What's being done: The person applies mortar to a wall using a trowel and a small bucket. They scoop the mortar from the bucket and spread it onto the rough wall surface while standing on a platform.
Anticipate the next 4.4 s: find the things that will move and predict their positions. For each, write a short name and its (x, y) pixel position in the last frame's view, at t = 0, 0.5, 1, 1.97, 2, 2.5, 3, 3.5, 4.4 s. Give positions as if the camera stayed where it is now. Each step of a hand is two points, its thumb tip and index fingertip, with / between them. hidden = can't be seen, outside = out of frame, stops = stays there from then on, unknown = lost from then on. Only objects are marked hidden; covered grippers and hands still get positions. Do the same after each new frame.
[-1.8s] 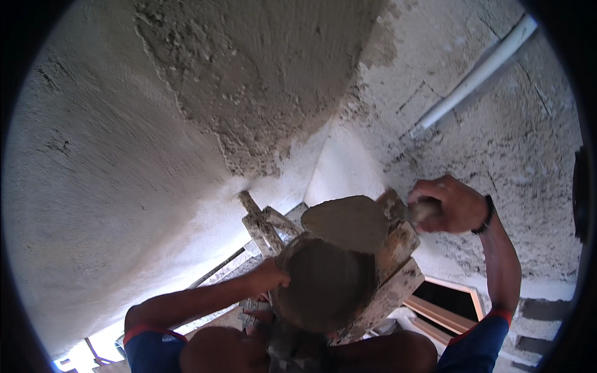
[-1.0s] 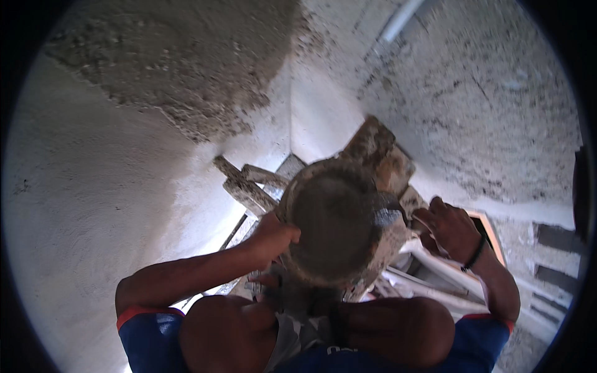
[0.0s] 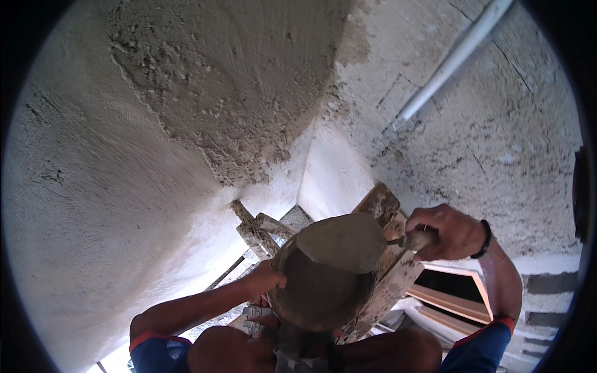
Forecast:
small round mortar bucket: (321, 280) (325, 278) (335, 278) (330, 277) (329, 278) (341, 279) (329, 278) (322, 279) (338, 281)
pointed trowel with wooden handle: (362, 242) (412, 101) (370, 275) (304, 142) (296, 105) (381, 262) (349, 282) (320, 235) (360, 276)
left hand: (284, 282)/(287, 276) (286, 282)/(291, 273) (304, 288)/(308, 273) (296, 286)/(300, 278) (294, 287)/(299, 278) (302, 287)/(305, 271) (296, 284)/(302, 269) (283, 281)/(291, 273) (312, 286)/(315, 270)
right hand: (418, 256)/(411, 233) (455, 132)/(451, 119) (393, 296)/(389, 281) (371, 136)/(362, 121) (382, 100)/(372, 86) (411, 272)/(400, 261) (383, 290)/(372, 275) (361, 215)/(352, 197) (380, 285)/(372, 273)

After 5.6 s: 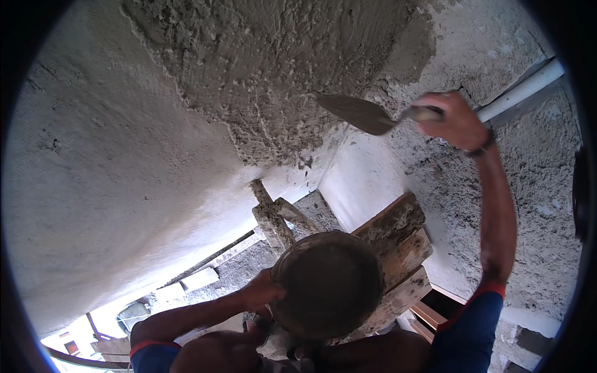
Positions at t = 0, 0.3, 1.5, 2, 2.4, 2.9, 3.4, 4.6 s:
small round mortar bucket: (328, 284) (342, 279) (336, 227) (352, 220) (359, 220) (329, 217) (328, 217) (336, 220)
pointed trowel with wooden handle: (373, 117) (403, 245) (416, 53) (425, 215) (368, 236) (409, 205) (446, 162) (430, 26)
left hand: (285, 292)/(290, 281) (296, 287)/(300, 279) (295, 246)/(297, 236) (311, 237)/(314, 220) (316, 237)/(321, 213) (286, 241)/(290, 221) (285, 238)/(290, 225) (295, 241)/(301, 228)
right hand: (414, 131)/(408, 114) (445, 264)/(439, 246) (481, 77)/(474, 69) (454, 233)/(450, 220) (398, 257)/(392, 235) (467, 204)/(462, 187) (495, 197)/(487, 178) (498, 67)/(491, 55)

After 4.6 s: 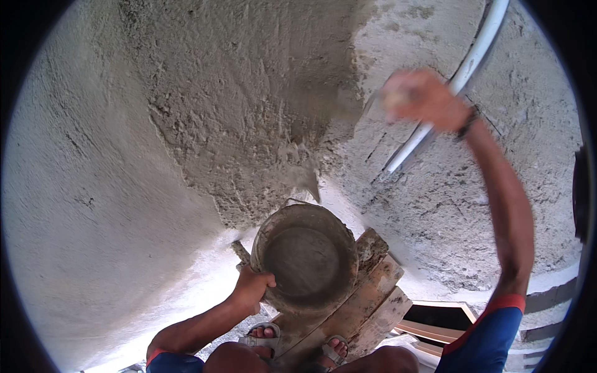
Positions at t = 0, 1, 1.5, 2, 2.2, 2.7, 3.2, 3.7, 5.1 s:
small round mortar bucket: (304, 260) (300, 261) (282, 270) (295, 267) (291, 270) (264, 276) (292, 269) (332, 272) (441, 229)
pointed trowel with wooden handle: (343, 104) (318, 261) (341, 39) (326, 264) (308, 273) (239, 88) (341, 233) (357, 247) (469, 208)
left hand: (275, 281)/(277, 271) (262, 289)/(266, 270) (249, 298)/(251, 279) (259, 292)/(263, 274) (254, 297)/(256, 276) (233, 304)/(234, 289) (255, 293)/(257, 276) (267, 304)/(273, 283) outside/(253, 248)
right hand: (395, 117)/(393, 107) (369, 264)/(352, 246) (422, 67)/(402, 48) (351, 268)/(344, 260) (347, 276)/(334, 262) (326, 87)/(313, 63) (378, 246)/(371, 235) (426, 252)/(411, 231) (542, 233)/(518, 185)

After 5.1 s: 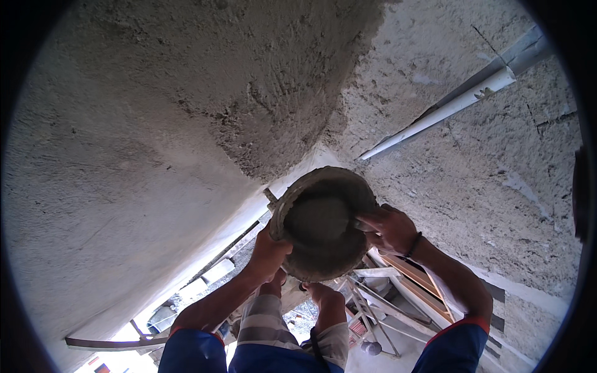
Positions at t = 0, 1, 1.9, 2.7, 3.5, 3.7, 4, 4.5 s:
small round mortar bucket: (324, 224) (317, 230) (304, 230) (341, 230) (337, 213) (322, 218) (316, 225) (349, 209)
pointed trowel with wooden handle: (336, 220) (357, 211) (338, 247) (377, 205) (383, 215) (379, 195) (420, 55) (393, 190)
left hand: (290, 247)/(292, 223) (285, 258)/(282, 236) (272, 267)/(270, 242) (306, 260)/(303, 229) (300, 245)/(300, 220) (290, 248)/(288, 227) (288, 255)/(287, 233) (312, 235)/(313, 203)
right hand: (370, 234)/(361, 218) (394, 220)/(388, 210) (404, 235)/(384, 210) (394, 228)/(388, 217) (438, 230)/(430, 204) (429, 174)/(423, 165) (479, 87)/(474, 72) (421, 219)/(419, 203)

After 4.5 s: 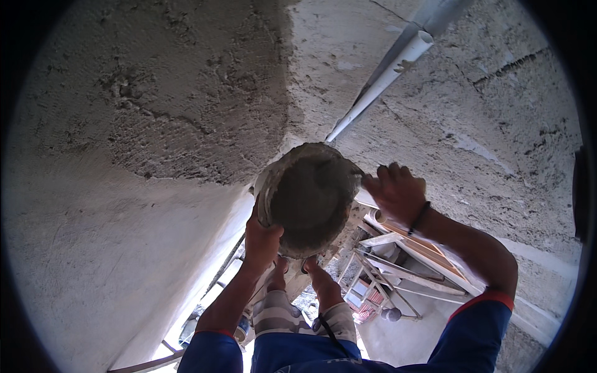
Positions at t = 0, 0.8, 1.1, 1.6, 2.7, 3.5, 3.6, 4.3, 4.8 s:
small round mortar bucket: (307, 200) (314, 199) (304, 202) (299, 203) (299, 200) (253, 231) (255, 232) (307, 215) (292, 206)
pointed trowel with wooden handle: (343, 174) (333, 200) (328, 143) (353, 188) (333, 204) (309, 116) (316, 132) (309, 230) (338, 211)
left hand: (279, 228)/(275, 201) (283, 228)/(282, 212) (282, 232)/(278, 216) (275, 235)/(273, 216) (270, 230)/(270, 215) (227, 258)/(225, 245) (228, 256)/(226, 243) (271, 236)/(270, 212) (261, 231)/(258, 214)
right hand: (376, 195)/(371, 181) (379, 213)/(370, 191) (375, 126)/(375, 116) (398, 201)/(393, 185) (350, 247)/(354, 225) (280, 184)/(301, 148) (288, 204)/(306, 169) (321, 258)/(316, 251) (335, 252)/(335, 230)

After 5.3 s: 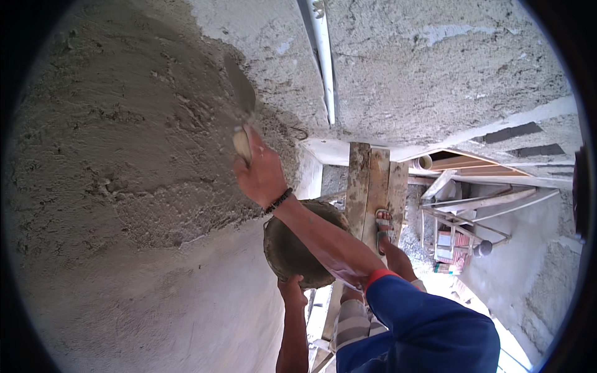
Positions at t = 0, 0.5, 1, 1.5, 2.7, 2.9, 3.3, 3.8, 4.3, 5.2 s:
small round mortar bucket: (304, 245) (328, 230) (355, 216) (349, 218) (328, 239) (333, 235) (347, 224) (331, 236) (334, 227) (310, 271)
pointed trowel with wooden handle: (243, 101) (362, 232) (367, 218) (358, 227) (350, 186) (352, 193) (366, 225) (195, 151) (355, 171) (333, 324)
left hand: (302, 276)/(293, 265) (314, 264)/(304, 250) (334, 249)/(325, 226) (330, 260)/(321, 238) (310, 292)/(289, 261) (303, 290)/(274, 248) (324, 290)/(307, 253) (335, 271)/(322, 257) (322, 282)/(301, 255) (294, 334)/(272, 294)
right hand: (252, 158)/(257, 132) (379, 240)/(375, 223) (384, 232)/(380, 224) (387, 234)/(379, 216) (421, 172)/(404, 162) (407, 200)/(392, 185) (441, 201)/(403, 179) (251, 89)/(240, 81) (428, 143)/(403, 133) (546, 220)/(502, 159)

